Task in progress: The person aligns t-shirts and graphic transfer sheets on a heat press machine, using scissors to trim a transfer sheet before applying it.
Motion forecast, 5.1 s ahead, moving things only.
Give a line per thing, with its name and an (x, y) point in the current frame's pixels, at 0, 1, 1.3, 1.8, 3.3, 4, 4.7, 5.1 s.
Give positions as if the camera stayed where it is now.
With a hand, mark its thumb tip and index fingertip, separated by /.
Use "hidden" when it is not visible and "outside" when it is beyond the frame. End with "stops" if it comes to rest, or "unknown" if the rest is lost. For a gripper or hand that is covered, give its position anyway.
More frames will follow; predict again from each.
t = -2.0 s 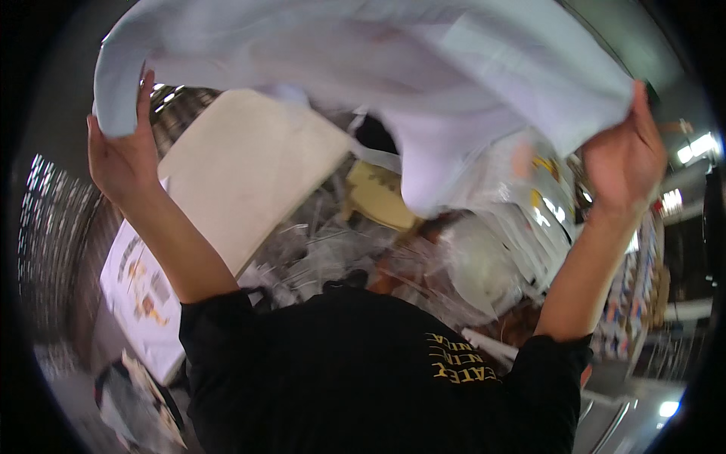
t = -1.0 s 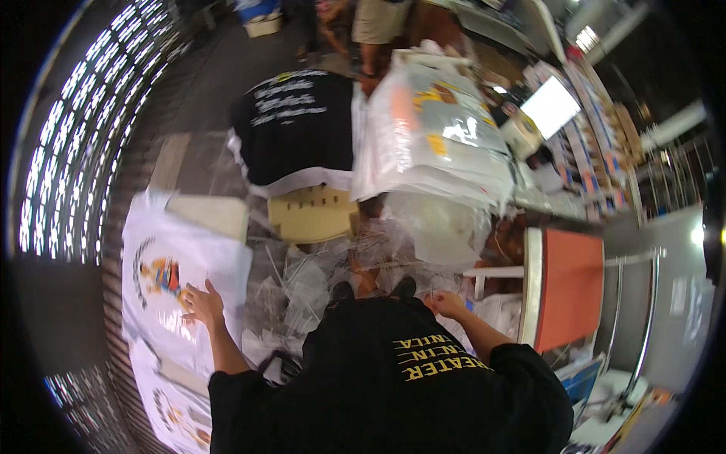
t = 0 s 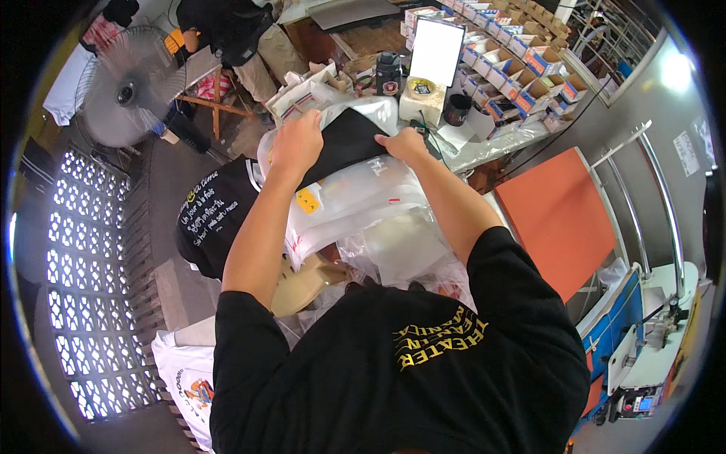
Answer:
plain black t-shirt: (344, 142) (501, 300) (472, 366) (444, 398) (474, 262) (506, 225) (552, 223) (528, 240)
stack of graphic transfer sheets: (346, 187) (366, 127) stops
left hand: (317, 117)/(316, 119) (482, 274)/(487, 269) (493, 378)/(499, 378) (481, 401)/(486, 389) (477, 171)/(483, 179) (535, 144)/(554, 150) (560, 125)/(562, 116) (510, 161)/(509, 173)
right hand: (383, 138)/(401, 143) (473, 393)/(473, 398) (491, 403)/(497, 400) (467, 423)/(457, 423) (495, 339)/(501, 341) (517, 311)/(525, 300) (625, 269)/(635, 268) (570, 294)/(558, 299)

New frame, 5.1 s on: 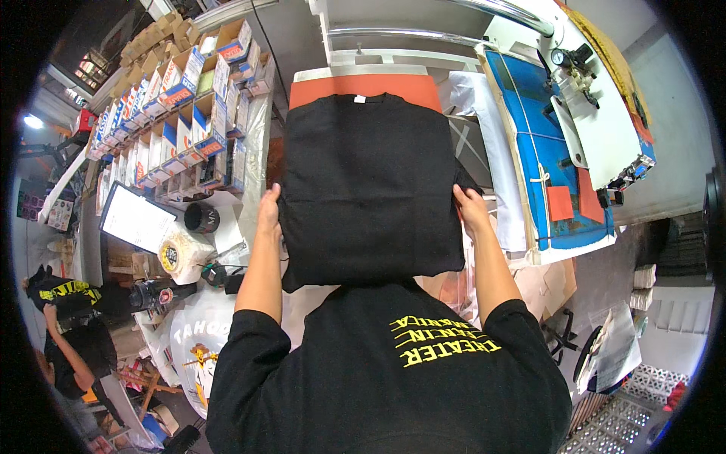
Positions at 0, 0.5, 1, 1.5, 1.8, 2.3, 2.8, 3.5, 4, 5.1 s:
plain black t-shirt: (369, 191) (377, 201) (375, 212) (375, 212) (375, 212) (376, 214) (376, 217) (376, 215) (371, 211) (371, 211)
small red silicone pad: (559, 203) (559, 203) (559, 203) (565, 201) (361, 204) (374, 127) hidden hidden hidden hidden
left hand: (274, 183)/(286, 185) (276, 249)/(274, 231) (267, 269)/(266, 262) (276, 247)/(271, 243) (355, 188)/(358, 167) (363, 117)/(364, 114) (357, 151)/(352, 145) (359, 169)/(361, 147) (339, 155)/(337, 133) (128, 176)/(125, 165)
right hand: (453, 183)/(449, 195) (485, 207)/(481, 209) (500, 222)/(503, 223) (568, 194)/(577, 194) (374, 204)/(378, 200) (387, 152)/(389, 145) (387, 150)/(387, 144) (389, 167)/(390, 152) (363, 168)/(366, 149) (379, 172)/(378, 151)

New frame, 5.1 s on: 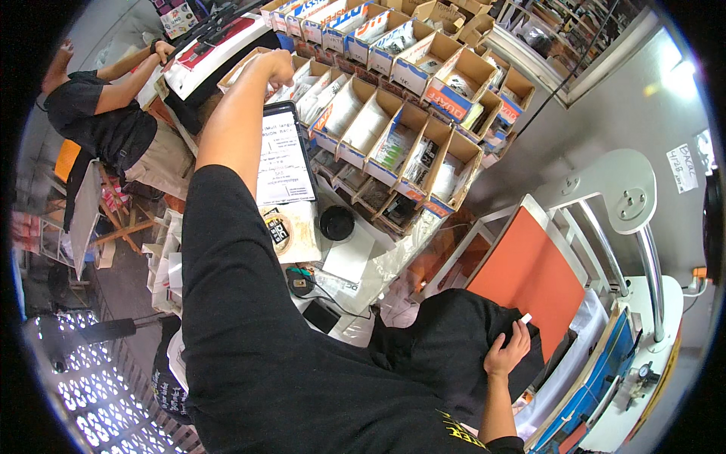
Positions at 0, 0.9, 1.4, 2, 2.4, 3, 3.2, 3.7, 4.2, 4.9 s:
small neck label transfer: hidden hidden hidden hidden (299, 30) (469, 379) (502, 348) (504, 330) stops
left hand: (286, 88)/(291, 70) (257, 67)/(255, 67) (252, 67)/(256, 61) (249, 61)/(249, 61) (274, 27)/(278, 27) (467, 367)/(468, 364) (487, 341)/(495, 338) (484, 337)/(482, 333) (486, 339)/(498, 333) (486, 338)/(498, 333)
right hand: (503, 337)/(517, 323) (503, 335)/(517, 323) (502, 334)/(517, 321) (502, 334)/(516, 322) (502, 329)/(515, 319) (473, 380)/(471, 378) (505, 350)/(501, 352) (507, 356)/(511, 353) (501, 355)/(507, 344) (502, 355)/(508, 344)

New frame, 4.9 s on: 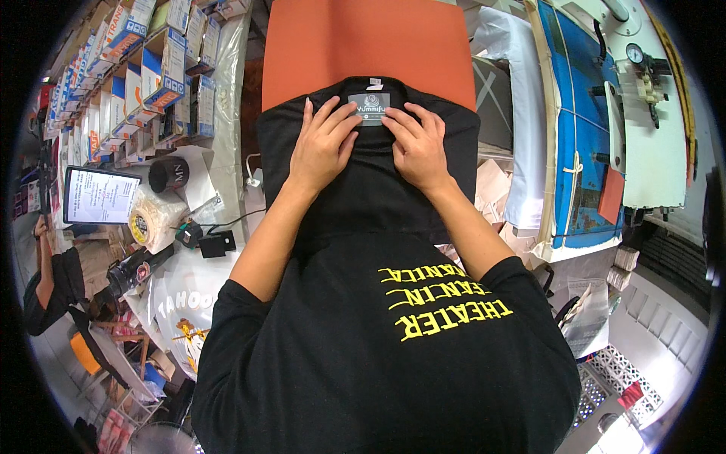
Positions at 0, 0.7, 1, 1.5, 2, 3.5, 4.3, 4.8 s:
white BALOOO printed t-shirt: (524, 119) (524, 119) (524, 119) (524, 119) hidden (581, 155) outside (497, 434)
blue and white sliding heat press head: (613, 119) (613, 119) (613, 119) (613, 124) (526, 119) (422, 99) stops
left hand: (353, 134)/(358, 118) (353, 124)/(361, 115) (260, 137)/(263, 126) (246, 203)/(251, 192) (277, 247)/(276, 240) (534, 226)/(533, 208) outside (548, 413)/(542, 414)
right hand: (401, 137)/(388, 120) (395, 129)/(387, 117) (592, 152)/(598, 143) (638, 192)/(627, 199) (548, 206)/(643, 219) (637, 212)/(633, 196) outside (469, 431)/(468, 430)

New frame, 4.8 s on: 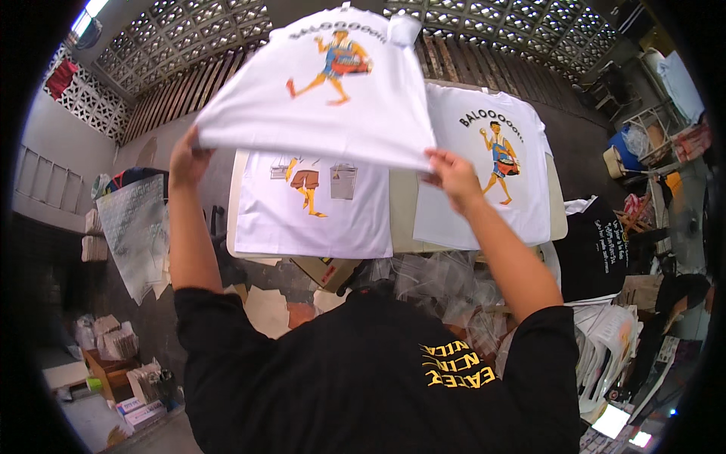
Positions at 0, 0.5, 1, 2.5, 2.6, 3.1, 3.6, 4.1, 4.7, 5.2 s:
white BALOOO printed t-shirt: (490, 165) (490, 165) (490, 165) (444, 172) (446, 176) (515, 254) (524, 384) (466, 422) outside outside
white BALOOO printed t-shirt: (329, 91) (361, 158) (361, 158) (361, 158) (361, 158) (361, 158) (361, 158) hidden hidden hidden
clear transfer film sheet: (495, 153) (495, 153) (489, 159) (509, 391) (511, 391) (549, 383) hidden hidden hidden hidden
left hand: (193, 125)/(206, 118) (331, 226)/(324, 217) (451, 233)/(450, 212) (424, 123)/(413, 109) (427, 125)/(416, 112) (504, 235)/(501, 226) (498, 383)/(499, 383) (490, 421)/(487, 428) outside outside
right hand: (432, 160)/(425, 153) (475, 208)/(472, 201) (483, 176)/(481, 172) (454, 406)/(457, 406) (461, 403)/(463, 403) (520, 390)/(522, 387) (532, 341)/(536, 336) (424, 408)/(427, 407) outside outside

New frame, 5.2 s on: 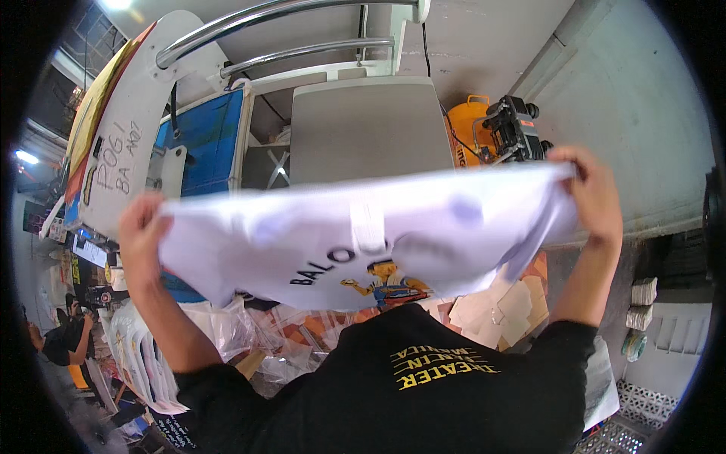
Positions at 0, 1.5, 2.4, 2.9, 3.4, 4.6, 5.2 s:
white BALOOO printed t-shirt: (363, 238) (383, 200) (388, 185) (388, 176) (381, 173) stops
plain black t-shirt: (239, 260) (239, 260) (239, 260) (239, 260) (239, 260) (221, 257) (171, 251)
blue and white sliding heat press head: (159, 159) (159, 159) (159, 159) (144, 194) (157, 200) (390, 146) (365, 150)
left hand: (169, 218)/(167, 210) (322, 277)/(303, 254) (305, 274)/(296, 266) (129, 262)/(112, 260) (165, 263)/(145, 259) (175, 209)/(175, 204) (252, 228)/(265, 216)
right hand: (558, 179)/(552, 165) (448, 270)/(461, 243) (468, 249)/(475, 239) (474, 266)/(479, 263) (424, 280)/(424, 274) (492, 181)/(516, 178) (483, 173)/(511, 166)

